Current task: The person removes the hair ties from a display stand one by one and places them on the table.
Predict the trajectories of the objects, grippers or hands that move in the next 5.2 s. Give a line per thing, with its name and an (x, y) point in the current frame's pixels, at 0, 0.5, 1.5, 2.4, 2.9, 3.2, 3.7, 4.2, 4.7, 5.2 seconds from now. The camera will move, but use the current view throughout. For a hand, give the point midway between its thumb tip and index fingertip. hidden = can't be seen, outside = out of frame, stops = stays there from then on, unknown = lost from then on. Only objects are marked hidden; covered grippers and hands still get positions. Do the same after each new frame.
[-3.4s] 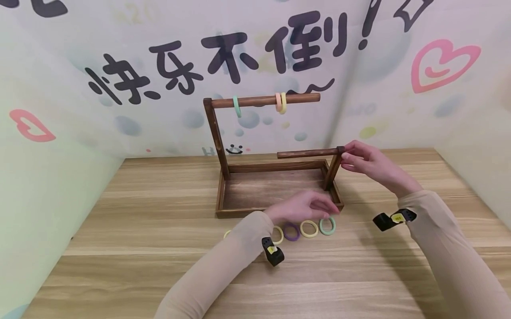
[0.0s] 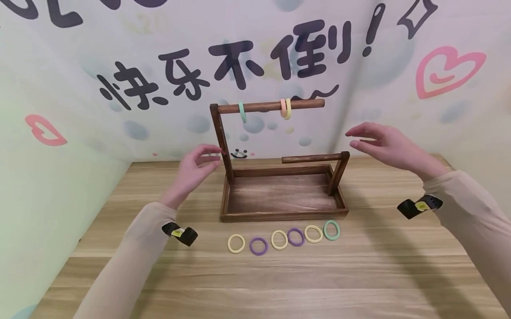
pale yellow hair tie: (288, 109) (288, 109) (288, 109) (288, 109) (289, 108) (291, 108) (295, 106) (305, 105) (316, 104) (327, 103)
left hand: (220, 156) (212, 120) (218, 108) stops
right hand: (348, 141) (343, 125) (306, 104) (287, 107) (286, 107) (288, 106) (293, 105) (303, 103) (314, 101) (326, 101)

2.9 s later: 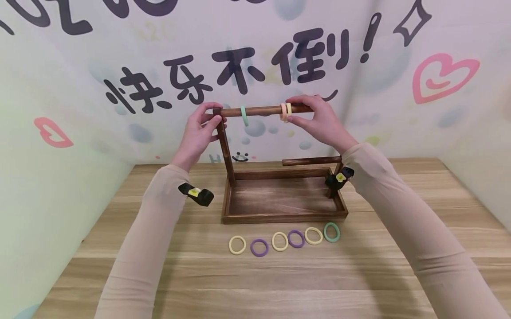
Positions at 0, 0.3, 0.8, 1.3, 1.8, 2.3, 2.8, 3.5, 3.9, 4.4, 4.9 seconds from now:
pale yellow hair tie: (289, 112) (291, 112) (295, 109) (305, 109) (315, 108) (326, 107) (336, 114) (334, 130) (330, 136) (313, 154) (294, 178)
right hand: (286, 111) (288, 110) (293, 109) (303, 107) (314, 106) (325, 105) (335, 113) (333, 129) (331, 135) (314, 152) (294, 178)

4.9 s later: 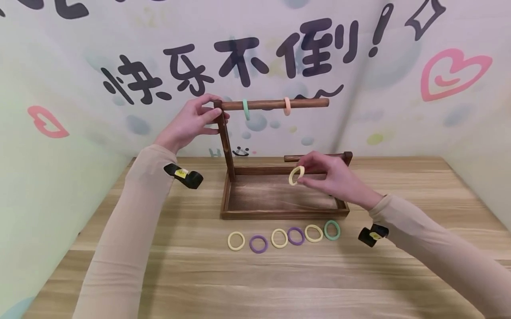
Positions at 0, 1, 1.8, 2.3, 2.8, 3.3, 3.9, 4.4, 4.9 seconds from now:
pale yellow hair tie: (296, 175) (268, 211) (254, 228) (246, 247) (243, 253) (242, 260) stops
right hand: (297, 175) (268, 211) (254, 227) (246, 245) (243, 251) (243, 253) (244, 240) (246, 229) (252, 209)

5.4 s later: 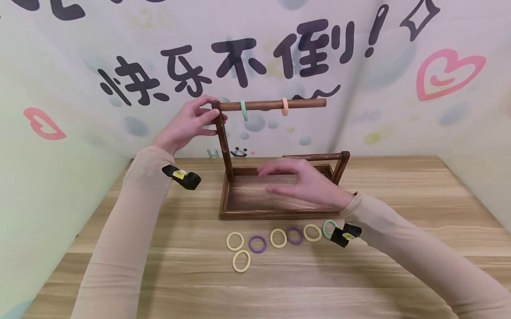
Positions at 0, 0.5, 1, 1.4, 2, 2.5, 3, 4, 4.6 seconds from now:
peach hair tie: (285, 106) (285, 106) (285, 106) (285, 106) (285, 106) (285, 106) (284, 106) (302, 103) (318, 102)
right hand: (262, 183) (273, 160) (285, 134) (288, 116) (285, 102) (283, 103) (281, 104) (299, 101) (315, 99)

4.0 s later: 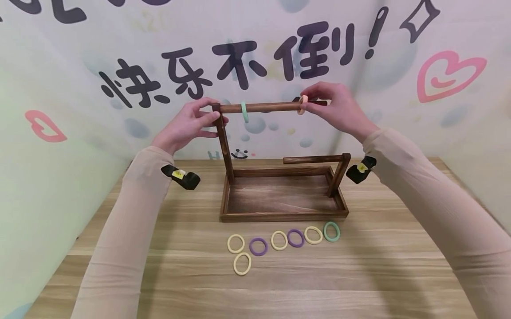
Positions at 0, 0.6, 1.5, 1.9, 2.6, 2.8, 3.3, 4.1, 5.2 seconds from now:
peach hair tie: (303, 105) (318, 104) (334, 106) (329, 113) (317, 135) (317, 138) (312, 156) (292, 192) (272, 235)
right hand: (300, 102) (316, 100) (334, 103) (329, 110) (317, 131) (317, 135) (311, 153) (291, 190) (269, 234)

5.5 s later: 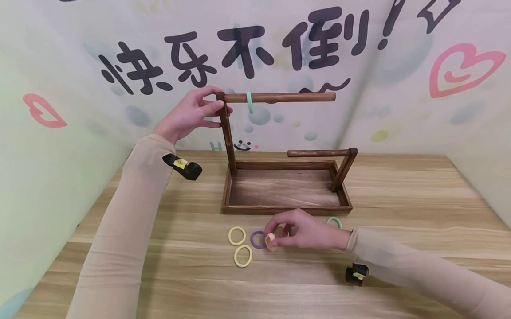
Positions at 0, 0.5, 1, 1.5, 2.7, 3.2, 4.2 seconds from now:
peach hair tie: (271, 242) (268, 251) stops
right hand: (267, 241) (265, 250) (272, 248) (269, 249) (274, 215) (290, 181) (289, 120)

